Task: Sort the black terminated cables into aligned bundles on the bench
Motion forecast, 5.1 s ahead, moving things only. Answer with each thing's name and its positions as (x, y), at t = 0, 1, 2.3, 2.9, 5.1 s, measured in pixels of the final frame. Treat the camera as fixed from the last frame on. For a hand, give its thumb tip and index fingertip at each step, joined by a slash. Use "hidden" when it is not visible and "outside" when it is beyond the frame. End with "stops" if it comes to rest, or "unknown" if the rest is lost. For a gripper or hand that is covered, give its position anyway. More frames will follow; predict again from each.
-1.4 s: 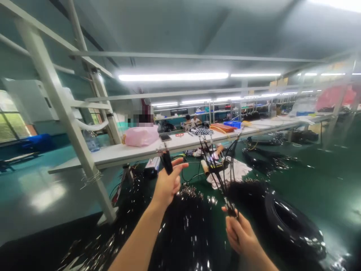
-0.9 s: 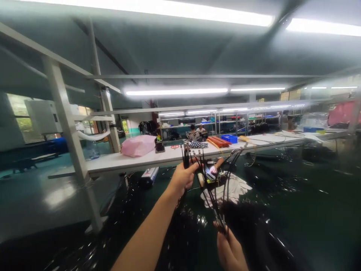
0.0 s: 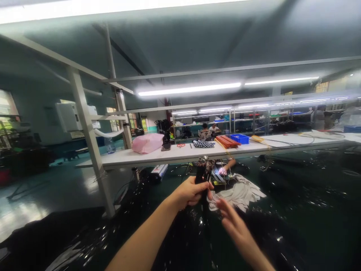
bundle of black terminated cables: (204, 197) (220, 193) (228, 189) (233, 206) hidden
left hand: (210, 182)/(213, 188) (219, 176)/(218, 182) (201, 173)/(203, 175) (224, 178)/(227, 183) outside
right hand: (222, 219)/(218, 197) (229, 203)/(226, 202) (241, 205)/(233, 200) (234, 210)/(230, 210) (186, 229)/(186, 228)

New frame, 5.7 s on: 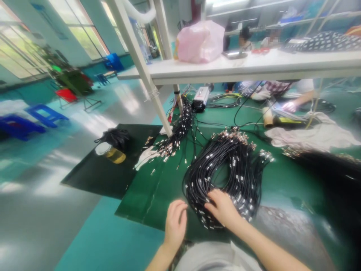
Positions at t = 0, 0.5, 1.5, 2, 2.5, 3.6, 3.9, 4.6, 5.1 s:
bundle of black terminated cables: hidden (213, 191) (228, 200) (228, 203) (263, 209) (312, 230) (309, 231) stops
left hand: (183, 211)/(188, 206) (201, 203)/(207, 196) (233, 154)/(234, 164) (242, 170)/(238, 168) (277, 179)/(270, 183) (285, 197)/(283, 207) (285, 196)/(283, 205) (288, 199)/(278, 211) (270, 212)/(264, 213)
right hand: (208, 203)/(208, 200) (219, 196)/(218, 195) unknown

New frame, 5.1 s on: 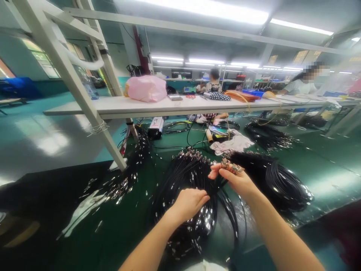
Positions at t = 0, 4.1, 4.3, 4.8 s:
bundle of black terminated cables: (222, 197) (275, 223) (283, 200) (279, 169)
left hand: (209, 197)/(208, 201) (159, 152)/(158, 145) (278, 149)/(260, 138) (292, 142)/(273, 131)
right hand: (221, 168)/(213, 168) (252, 183)/(262, 202) (258, 183)/(270, 202) (265, 175)/(267, 185)

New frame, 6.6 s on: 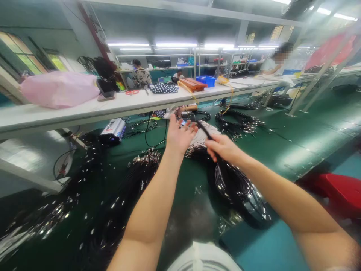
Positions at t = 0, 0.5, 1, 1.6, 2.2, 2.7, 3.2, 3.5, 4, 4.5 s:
bundle of black terminated cables: (226, 173) (233, 166) (224, 166) hidden hidden hidden hidden hidden hidden hidden
bundle of black terminated cables: hidden hidden hidden hidden (80, 242) (94, 259) (114, 238) (110, 220) (91, 229) (81, 237)
left hand: (174, 116)/(183, 121) (230, 184)/(224, 169) (224, 183)/(216, 168) outside (68, 268)/(78, 254) (90, 216)/(107, 212) (116, 195)/(122, 195) (109, 224)/(117, 225) (94, 216)/(110, 222) (88, 232)/(103, 234)
right hand: (206, 142)/(205, 146) (237, 148)/(238, 148) (227, 158)/(230, 151) (88, 262)/(98, 241) (74, 258)/(83, 248) outside unknown

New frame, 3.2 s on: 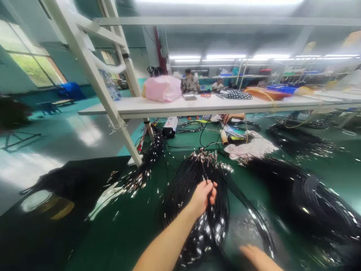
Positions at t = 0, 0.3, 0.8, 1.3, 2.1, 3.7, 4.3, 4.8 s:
bundle of black terminated cables: (217, 222) (228, 204) (222, 206) (232, 210) (217, 206) (172, 228) (199, 225) (205, 237)
left hand: (212, 183)/(214, 185) (224, 207)/(224, 211) (221, 196)/(227, 206) (224, 208)/(227, 215) (211, 196)/(214, 205) (151, 207)/(153, 209) (184, 172)/(188, 174) (188, 164)/(192, 172)

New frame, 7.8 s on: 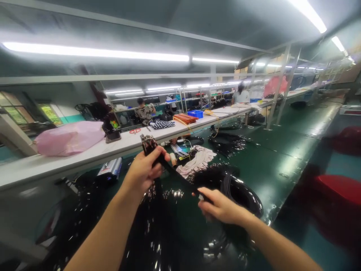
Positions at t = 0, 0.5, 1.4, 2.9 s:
bundle of black terminated cables: (182, 179) (202, 170) (213, 213) hidden
left hand: (165, 147)/(165, 154) (186, 146)/(189, 150) (170, 139)/(173, 143) (190, 239)/(190, 228)
right hand: (198, 206)/(193, 203) (228, 181)/(220, 178) (220, 162)/(217, 162) (206, 186)/(207, 186)

